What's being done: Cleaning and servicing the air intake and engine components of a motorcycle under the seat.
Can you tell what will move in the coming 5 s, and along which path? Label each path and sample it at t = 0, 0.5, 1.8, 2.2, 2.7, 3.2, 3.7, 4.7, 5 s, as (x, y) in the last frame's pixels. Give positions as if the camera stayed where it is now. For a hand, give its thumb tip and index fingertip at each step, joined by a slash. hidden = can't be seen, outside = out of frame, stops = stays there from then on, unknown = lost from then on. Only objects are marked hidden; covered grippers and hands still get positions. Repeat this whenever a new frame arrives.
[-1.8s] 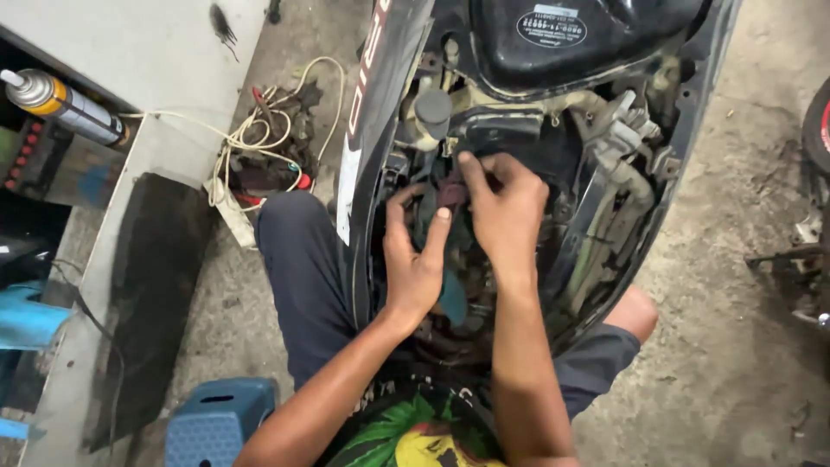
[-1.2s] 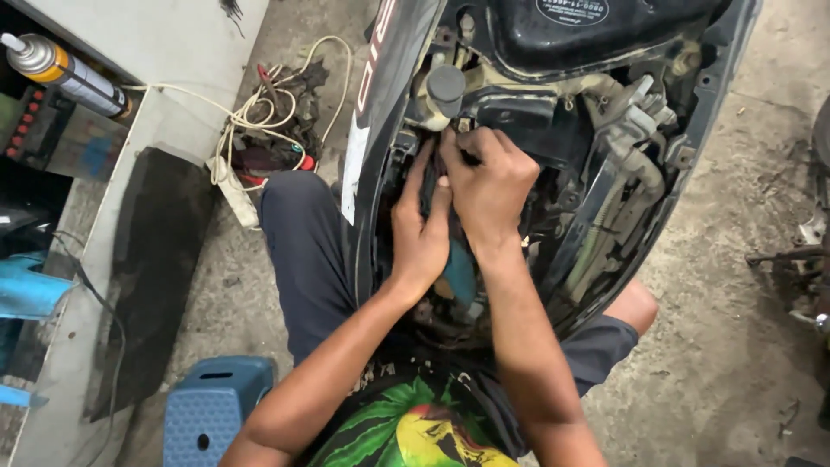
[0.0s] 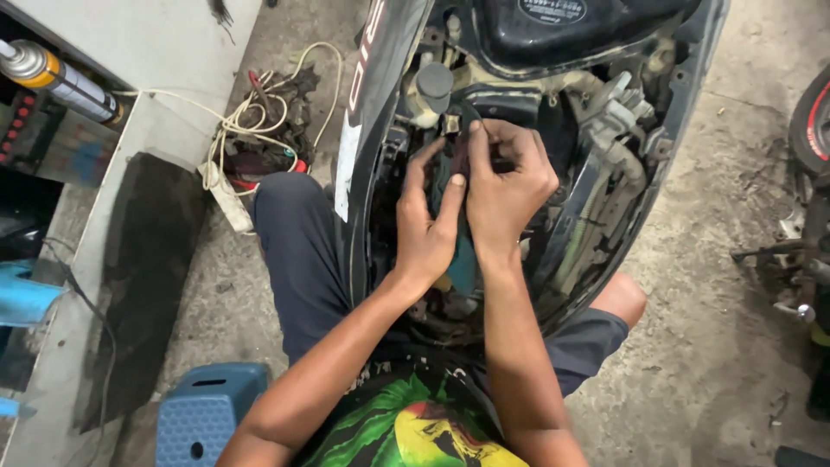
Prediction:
dirty teal patchwork rag: (459, 214) (493, 210) (497, 214) (507, 206) (515, 210) (499, 211) (620, 164) (515, 212) (502, 222)
left hand: (454, 177)/(442, 137) (500, 172)/(492, 137) (493, 174)/(490, 145) (503, 160)/(500, 143) (517, 161)/(514, 144) (502, 167)/(504, 143) (639, 99)/(636, 73) (518, 152)/(517, 131) (503, 166)/(498, 143)
right hand: (480, 124)/(485, 124) (533, 106)/(542, 107) (511, 111)/(517, 106) (515, 97)/(520, 109) (552, 84)/(554, 105) (536, 117)/(546, 109) (687, 22)/(687, 16) (566, 75)/(557, 98) (527, 79)/(524, 101)

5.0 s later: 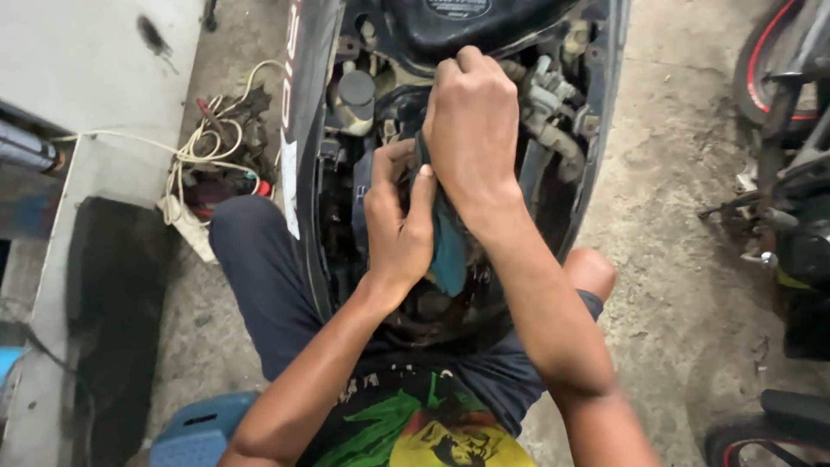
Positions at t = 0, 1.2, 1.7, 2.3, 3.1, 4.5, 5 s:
dirty teal patchwork rag: (444, 223) (439, 193) (428, 204) (423, 213) (430, 191) (427, 185) (420, 194)
left hand: (427, 169)/(425, 147) (423, 162)/(425, 133) (455, 187)/(434, 147) (429, 181)/(434, 171) (441, 151)/(434, 118) (424, 154)/(404, 77) (430, 162)/(407, 89)
right hand: (447, 79)/(449, 101) (468, 63)/(477, 80) (474, 114)/(487, 95) (479, 125)/(483, 120) (466, 92)/(473, 93) (453, 114)/(456, 101) (456, 101)/(460, 86)

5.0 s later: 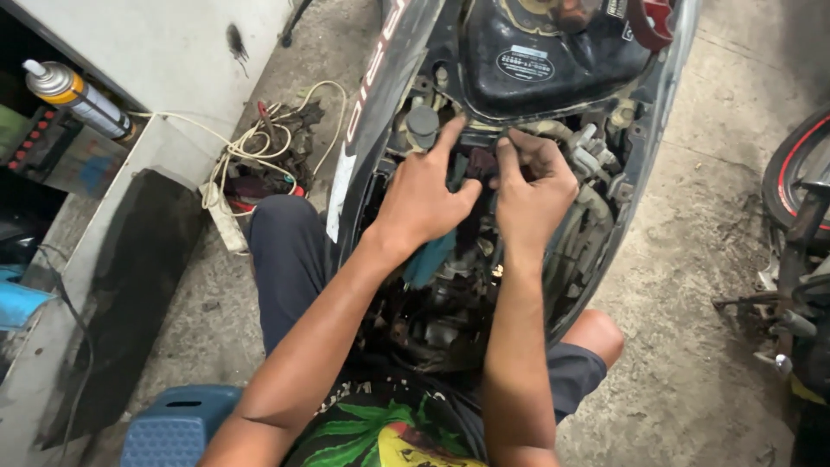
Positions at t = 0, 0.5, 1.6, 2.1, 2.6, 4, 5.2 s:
dirty teal patchwork rag: (456, 218) (450, 229) (459, 240) (458, 236) (455, 248) (462, 215) (481, 199)
left hand: (473, 190)/(465, 124) (470, 199)/(466, 123) (477, 226)/(453, 173) (473, 224)/(453, 169) (477, 240)/(462, 190) (472, 250)/(449, 198) (495, 209)/(482, 198)

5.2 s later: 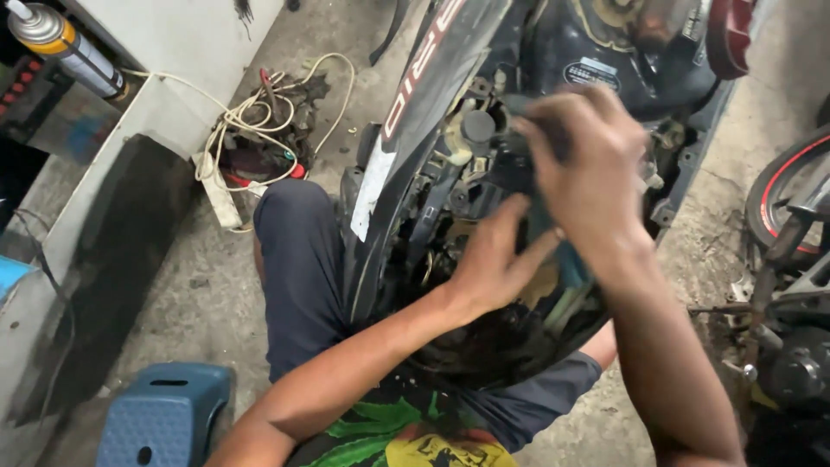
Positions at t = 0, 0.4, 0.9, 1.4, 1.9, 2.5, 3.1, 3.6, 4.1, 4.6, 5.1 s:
dirty teal patchwork rag: (545, 221) (548, 253) (542, 264) (542, 254) (538, 255) (554, 239) (547, 263) (527, 253) (538, 248) (583, 280) (578, 325)
left hand: (557, 232)/(538, 216) (545, 234)/(543, 211) (557, 233)/(548, 187) (565, 240)/(562, 205) (557, 231)/(549, 190) (576, 249)/(549, 221) (555, 259)/(543, 247) (542, 233)/(531, 211) (551, 244)/(539, 221) (556, 294)/(553, 271) (464, 338)/(467, 310)
right hand: (518, 123)/(530, 113) (523, 151)/(505, 118) (492, 173)/(499, 159) (515, 171)/(515, 142) (481, 172)/(514, 175) (556, 158)/(557, 127) (541, 172)/(537, 152) (573, 161)/(577, 168) (600, 159)/(608, 138) (656, 244)/(658, 212) (656, 294)/(642, 292)

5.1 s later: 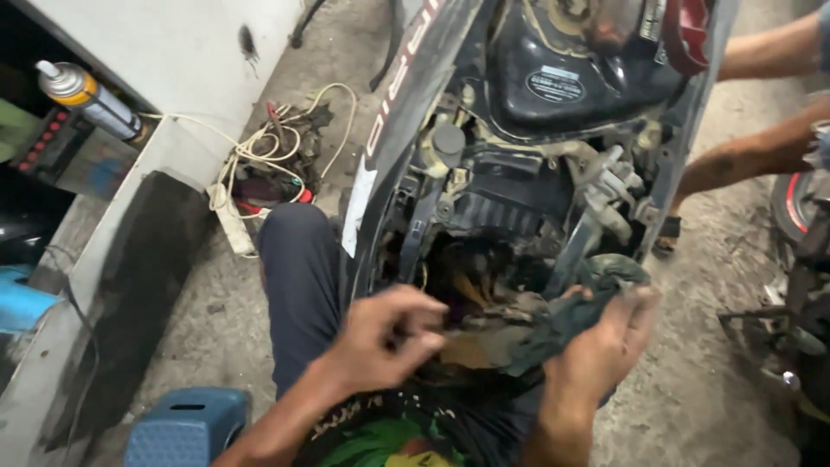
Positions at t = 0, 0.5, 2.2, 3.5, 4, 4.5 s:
dirty teal patchwork rag: (560, 322) (588, 312) (605, 294) (563, 288) (547, 290) (554, 280)
left hand: (439, 337)/(441, 310) (259, 207)/(244, 172) unknown
right hand: (635, 286)/(621, 285) (653, 277)/(658, 270) (667, 216)/(693, 225) (562, 217)/(544, 226) (547, 218)/(535, 231) (562, 216)/(552, 217)

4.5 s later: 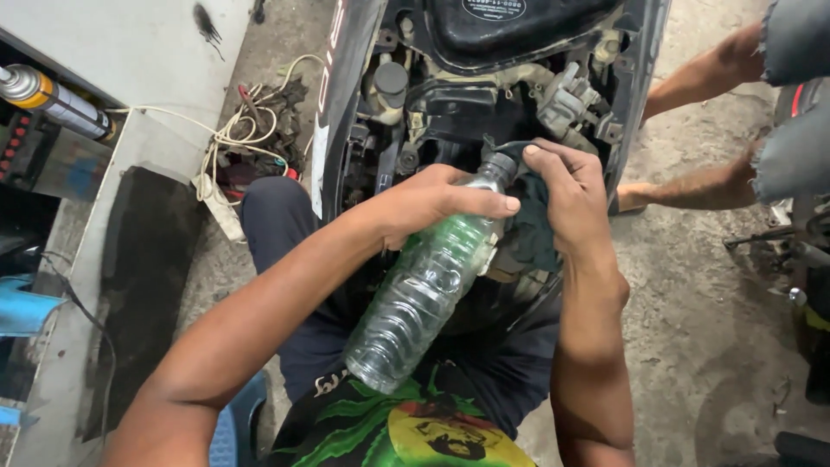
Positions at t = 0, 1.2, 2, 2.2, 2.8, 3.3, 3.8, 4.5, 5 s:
dirty teal patchwork rag: (529, 218) (558, 196) (561, 178) (543, 169) (525, 161) (476, 158) (492, 164) (480, 180) (447, 175)
clear plastic bottle with black cap: (428, 283) (459, 227) (436, 271) (402, 249) (382, 241) (365, 221) stops
left hand: (511, 210)/(496, 216) (498, 252)/(482, 208) (473, 294)/(456, 250) (443, 261)/(408, 219) (414, 226)/(366, 175) (464, 238)/(442, 198) (467, 167)/(464, 136) (505, 213)/(502, 171) (475, 212)/(468, 202)
right hand: (530, 151)/(520, 153) (581, 119)/(578, 130) (590, 107)/(592, 101) (568, 97)/(562, 90) (555, 90)/(544, 80) (485, 92)/(485, 81) (537, 81)/(538, 62) (501, 87)/(506, 79) (437, 70)/(432, 60)

